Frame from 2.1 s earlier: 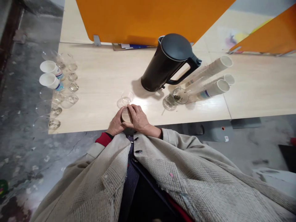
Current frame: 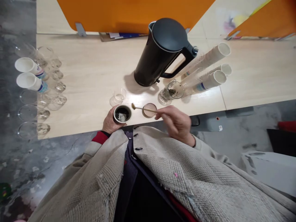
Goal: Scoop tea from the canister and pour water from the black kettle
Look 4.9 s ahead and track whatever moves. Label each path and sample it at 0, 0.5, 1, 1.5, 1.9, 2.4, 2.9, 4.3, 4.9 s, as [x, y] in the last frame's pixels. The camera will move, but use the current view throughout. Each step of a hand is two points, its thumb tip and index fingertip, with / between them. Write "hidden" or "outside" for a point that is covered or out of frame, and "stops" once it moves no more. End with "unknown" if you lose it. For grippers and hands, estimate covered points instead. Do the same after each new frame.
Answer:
long gold spoon: [146, 109] [130, 115] [127, 115] [128, 114] [130, 112] [136, 99] [127, 94] [181, 97] [179, 96]
right hand: [160, 114]/[153, 112] [132, 114]/[130, 116] [129, 116]/[127, 117] [133, 110]/[132, 115] [141, 104]/[140, 109] [154, 94]/[150, 98] [133, 98]/[130, 99] [188, 99]/[187, 100] [142, 112]/[146, 100]

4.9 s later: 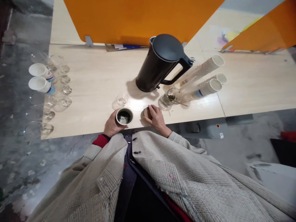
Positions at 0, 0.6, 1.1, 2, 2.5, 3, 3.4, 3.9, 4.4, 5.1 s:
round tea canister: [124, 117] [122, 120] [124, 120] [117, 81] [119, 78] stops
round wooden lid: [148, 114] [120, 118] [126, 117] [117, 76] [119, 73] stops
black electric kettle: [160, 63] [160, 63] [160, 63] [160, 63] [160, 63] [160, 63] [156, 69] [159, 99] [151, 110] [145, 111]
left hand: [127, 126]/[119, 110] [125, 124]/[118, 111] [127, 126]/[120, 109] [127, 127]/[124, 113] [125, 124]/[123, 113] [125, 123]/[123, 112] [126, 123]/[123, 113] [127, 121]/[125, 111] [142, 122]/[140, 104] [138, 118]/[138, 106]
right hand: [143, 116]/[147, 105] [116, 127]/[115, 110] [123, 126]/[121, 107] [116, 85]/[113, 68] [126, 89]/[127, 74] [185, 66]/[186, 64] [170, 72]/[170, 83] [177, 101]/[183, 104] [164, 105]/[171, 106] [150, 96]/[155, 94]

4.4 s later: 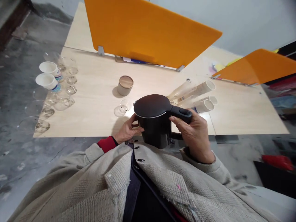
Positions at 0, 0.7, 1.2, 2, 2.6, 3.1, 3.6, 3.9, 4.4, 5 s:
black electric kettle: [154, 119] [149, 120] [147, 119] [146, 120] [149, 120] [158, 111] [167, 79] [164, 74] [163, 73] [163, 72]
left hand: [145, 129]/[143, 113] [140, 126]/[140, 114] [138, 125]/[138, 112] [138, 125]/[138, 114] [140, 126]/[139, 114] [135, 127]/[135, 114] [113, 116]/[112, 111] [113, 116]/[113, 111] [113, 116]/[113, 111] [117, 116]/[114, 104]
right hand: [168, 115]/[175, 117] [156, 106]/[160, 105] [152, 106]/[157, 106] [151, 105]/[155, 105] [155, 107]/[159, 106] [177, 107]/[185, 114] [182, 75]/[182, 75] [178, 69]/[177, 71] unknown

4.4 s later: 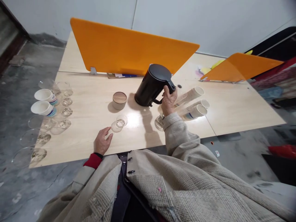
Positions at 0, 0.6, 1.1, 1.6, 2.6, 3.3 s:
left hand: [112, 133]/[111, 128] [115, 132]/[111, 120] [119, 134]/[117, 123] [113, 131]/[109, 122] stops

